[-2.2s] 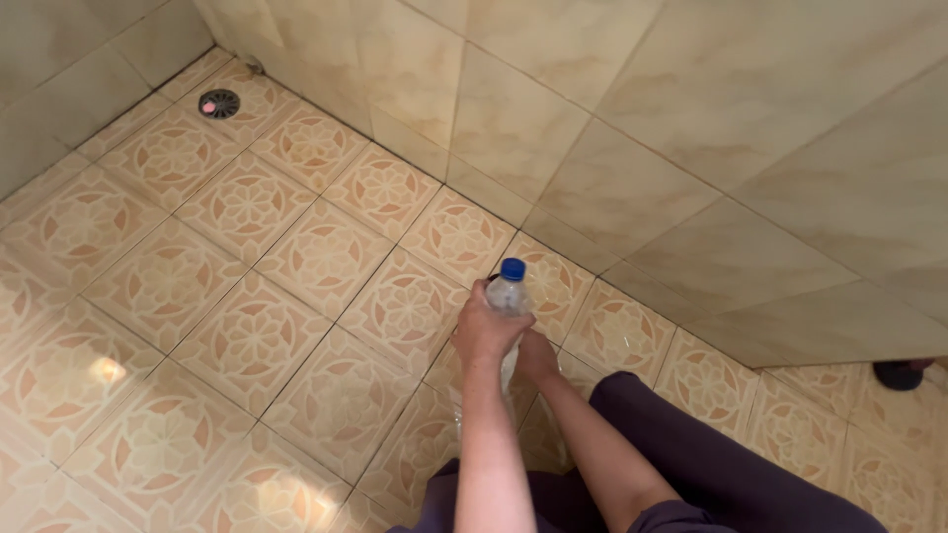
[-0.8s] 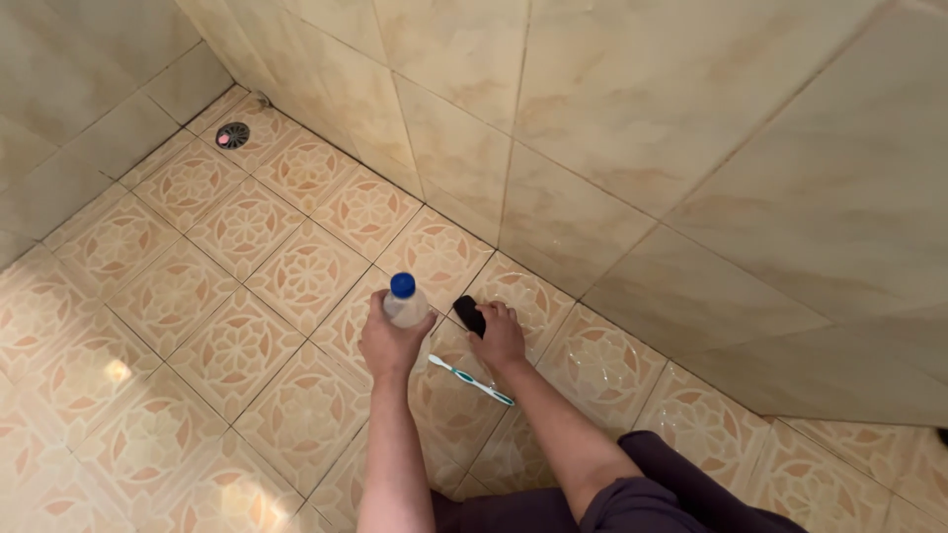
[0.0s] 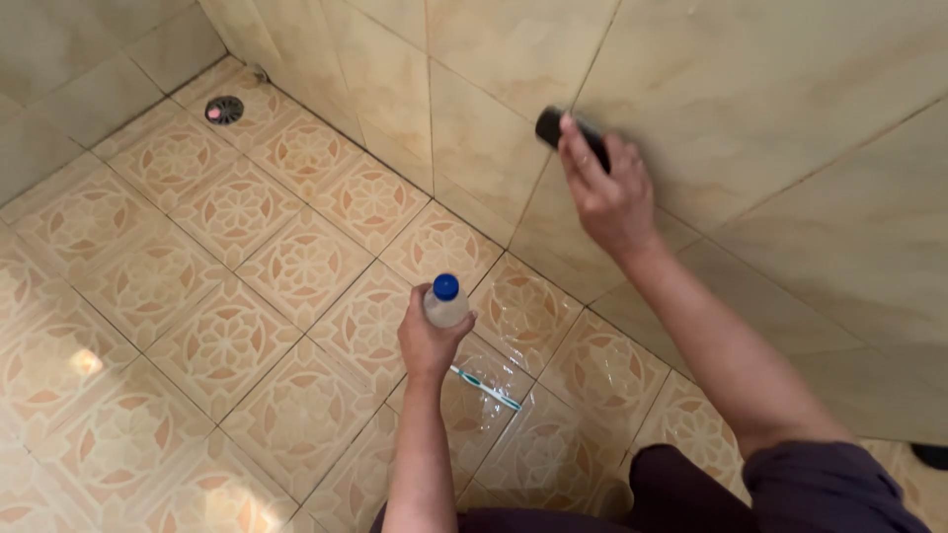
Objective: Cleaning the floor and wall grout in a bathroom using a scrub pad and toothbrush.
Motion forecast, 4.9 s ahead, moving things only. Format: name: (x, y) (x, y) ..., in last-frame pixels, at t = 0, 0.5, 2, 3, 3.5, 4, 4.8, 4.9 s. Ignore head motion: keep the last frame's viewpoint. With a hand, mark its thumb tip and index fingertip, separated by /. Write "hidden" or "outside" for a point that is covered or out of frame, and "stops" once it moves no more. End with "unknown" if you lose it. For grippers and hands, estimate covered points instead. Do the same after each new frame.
clear plastic bottle with blue cap: (446, 305) (451, 302) (447, 285) (451, 282) (444, 283) (450, 285) stops
black scrub pad: (573, 141) (539, 223) (522, 253) (544, 171) (601, 308) (528, 256) (575, 287) (578, 291)
left hand: (474, 313)/(433, 287) (477, 313)/(437, 284) (472, 294)/(435, 266) (475, 291)/(440, 262) (468, 292)/(432, 263) (472, 297)/(438, 265) stops
right hand: (575, 175)/(563, 141) (549, 243)/(537, 220) (523, 278)/(517, 258) (542, 195)/(535, 170) (600, 328)/(587, 303) (526, 279)/(516, 254) (577, 308)/(557, 280) (583, 315)/(563, 287)

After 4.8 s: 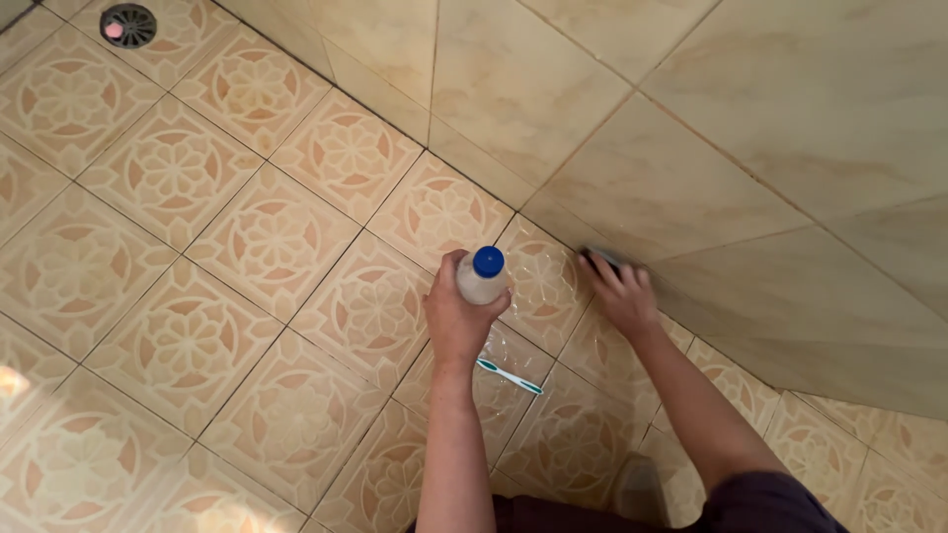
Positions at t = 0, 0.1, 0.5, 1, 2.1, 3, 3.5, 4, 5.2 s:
clear plastic bottle with blue cap: (483, 280) (482, 281) (494, 284) (496, 286) (503, 296) (527, 301) (532, 304) (526, 300) (482, 282)
black scrub pad: (601, 261) (604, 265) (534, 201) (553, 224) (641, 285) (745, 213) (704, 252) (657, 285) (562, 243)
left hand: (510, 291)/(466, 253) (510, 293)/(468, 256) (520, 300)/(480, 258) (522, 303)/(482, 262) (532, 313)/(490, 271) (557, 320)/(516, 275) (559, 324)/(517, 277) (554, 322)/(513, 275) (507, 296)/(465, 257)
right hand: (602, 283)/(582, 253) (608, 290)/(589, 261) (534, 228)/(521, 201) (545, 255)/(535, 224) (638, 304)/(626, 277) (741, 226)/(738, 208) (715, 279)/(695, 254) (659, 307)/(642, 281) (562, 270)/(546, 243)

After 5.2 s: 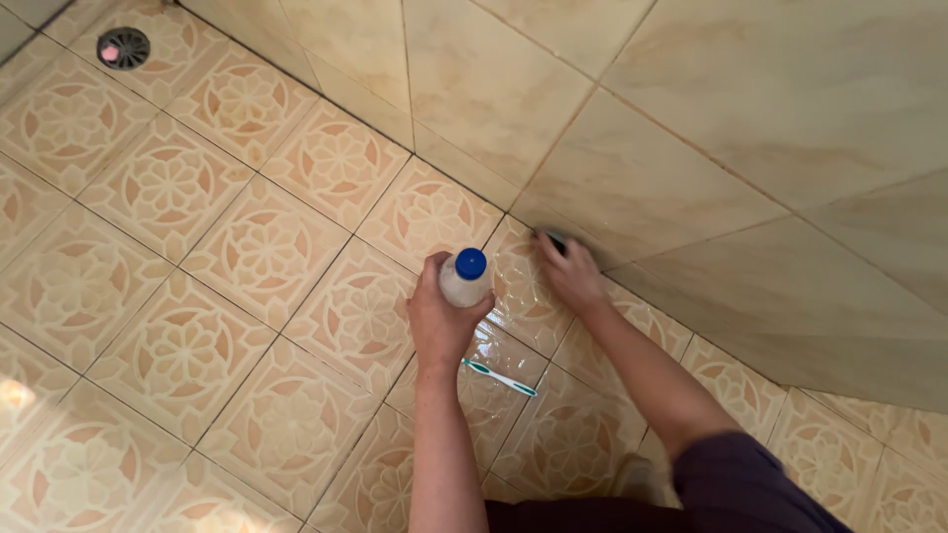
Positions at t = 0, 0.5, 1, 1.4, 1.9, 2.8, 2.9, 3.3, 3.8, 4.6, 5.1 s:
clear plastic bottle with blue cap: (467, 281) (451, 279) (415, 271) (398, 265) (394, 266) (387, 279) (382, 282) (360, 314) (387, 320) (431, 323) (406, 339)
black scrub pad: (552, 243) (592, 281) (462, 197) (462, 192) (474, 203) (480, 278) (449, 297) (581, 299) (552, 318) (665, 348) (558, 338)
left hand: (493, 295)/(450, 257) (480, 286)/(439, 255) (446, 272)/(400, 249) (430, 266)/(382, 245) (423, 267)/(375, 243) (419, 280)/(368, 255) (417, 284)/(365, 259) (399, 319)/(339, 292) (424, 332)/(362, 294) (467, 342)/(411, 300) (446, 354)/(384, 314)
right hand: (554, 269)/(536, 242) (593, 304)/(589, 280) (466, 217)/(460, 197) (471, 215)/(463, 195) (483, 225)/(478, 206) (487, 292)/(487, 273) (471, 302)/(468, 285) (571, 301)/(569, 291) (543, 307)/(547, 295) (629, 335)/(632, 321) (546, 327)/(547, 311)

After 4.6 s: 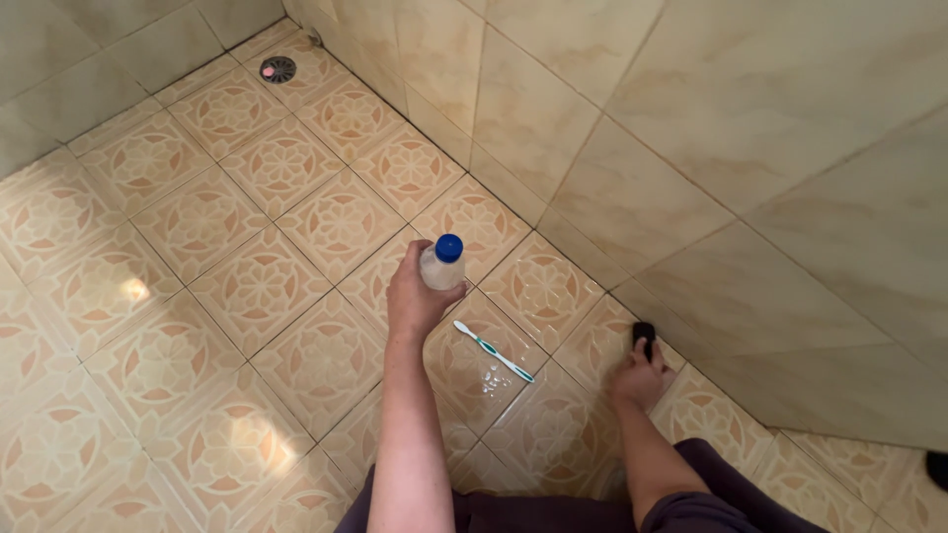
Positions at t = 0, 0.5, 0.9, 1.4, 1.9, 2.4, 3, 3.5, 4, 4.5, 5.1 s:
clear plastic bottle with blue cap: (443, 266) (422, 272) (376, 286) (371, 295) (377, 290) (350, 286) (326, 292) (253, 307) (277, 302) (321, 281) (417, 276)
black scrub pad: (643, 341) (548, 314) (480, 322) (537, 287) (546, 301) (506, 312) (443, 320) (458, 281) (406, 294) stops
green and white toothbrush: (493, 351) (493, 351) (479, 344) (317, 443) (317, 443) (317, 443) (317, 443) (317, 443) (310, 447) (412, 346) (643, 359)
left hand: (467, 285)/(431, 247) (449, 289)/(410, 251) (404, 302)/(363, 268) (400, 311)/(360, 276) (405, 303)/(365, 271) (380, 287)/(333, 264) (358, 295)/(309, 275) (293, 309)/(239, 297) (313, 308)/(262, 291) (354, 294)/(307, 268) (445, 288)/(406, 256)
right hand: (627, 346)/(632, 334) (551, 326)/(555, 314) (484, 334)/(481, 322) (532, 300)/(538, 293) (546, 315)/(542, 305) (506, 330)/(506, 318) (452, 333)/(450, 325) (459, 302)/(461, 276) (350, 451)/(344, 439) (448, 348)/(441, 343) (666, 368)/(669, 375)

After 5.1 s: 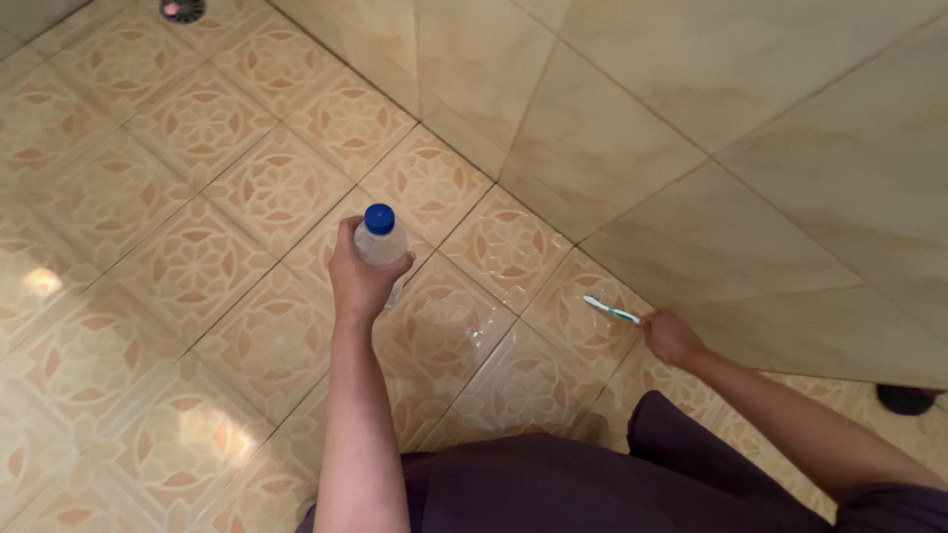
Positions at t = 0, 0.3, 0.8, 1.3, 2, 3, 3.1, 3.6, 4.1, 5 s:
clear plastic bottle with blue cap: (381, 243) (426, 248) (465, 260) (485, 250) (484, 241) (446, 234) (447, 232) (430, 228) (420, 228) (484, 258)
green and white toothbrush: (619, 314) (631, 299) (540, 223) (568, 241) (607, 273) (511, 199) (536, 218) (518, 214) (458, 167) (647, 310)
left hand: (412, 254)/(366, 221) (453, 263)/(412, 228) (491, 276)/(454, 238) (508, 264)/(475, 227) (509, 255)/(477, 218) (472, 248)/(438, 211) (473, 245)/(438, 209) (458, 240)/(421, 208) (446, 239)/(410, 206) (508, 276)/(475, 233)
right hand: (640, 320)/(642, 328) (650, 325)/(634, 298) (553, 248)/(539, 225) (576, 266)/(560, 248) (624, 307)/(604, 280) (526, 228)/(513, 209) (548, 246)/(542, 227) (532, 245)/(523, 224) (465, 191)/(467, 181) (664, 342)/(655, 311)

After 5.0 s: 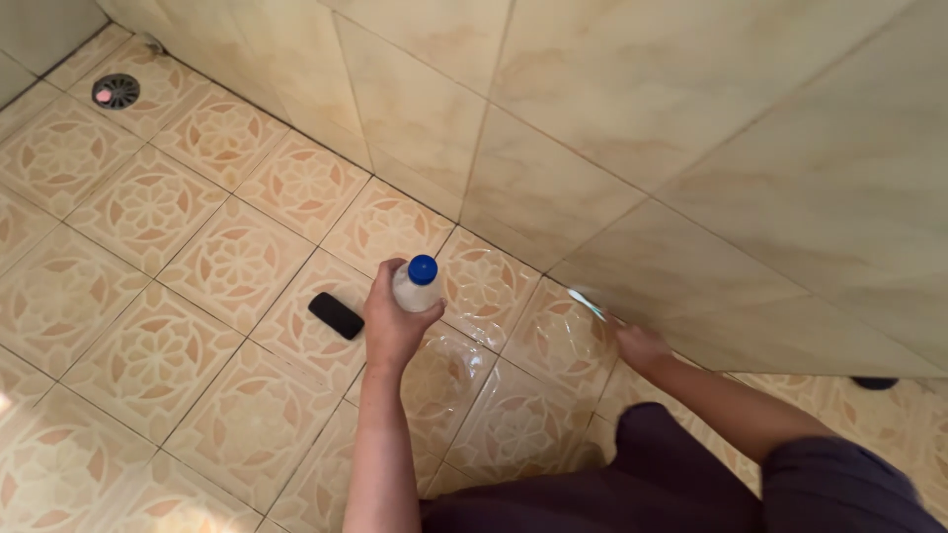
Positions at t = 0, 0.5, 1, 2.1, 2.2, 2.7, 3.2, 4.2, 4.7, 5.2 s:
clear plastic bottle with blue cap: (418, 287) (440, 299) (476, 305) (496, 305) (487, 306) (475, 293) (406, 242) (310, 224) (266, 210) (255, 215)
green and white toothbrush: (595, 311) (603, 313) (618, 324) (557, 296) (582, 311) (613, 327) (538, 278) (487, 264) (483, 263) (360, 182)
left hand: (444, 301)/(406, 264) (465, 315)/(429, 277) (501, 321)/(470, 281) (520, 323)/(493, 281) (511, 325)/(482, 281) (499, 308)/(468, 273) (434, 249)/(390, 206) (337, 243)/(303, 199) (290, 226)/(259, 186) (281, 225)/(249, 192)
right hand: (620, 338)/(608, 308) (631, 333)/(611, 310) (635, 351)/(626, 327) (574, 311)/(558, 293) (599, 330)/(587, 311) (632, 349)/(621, 325) (549, 289)/(541, 275) (509, 281)/(494, 258) (504, 291)/(489, 267) (365, 192)/(365, 191)

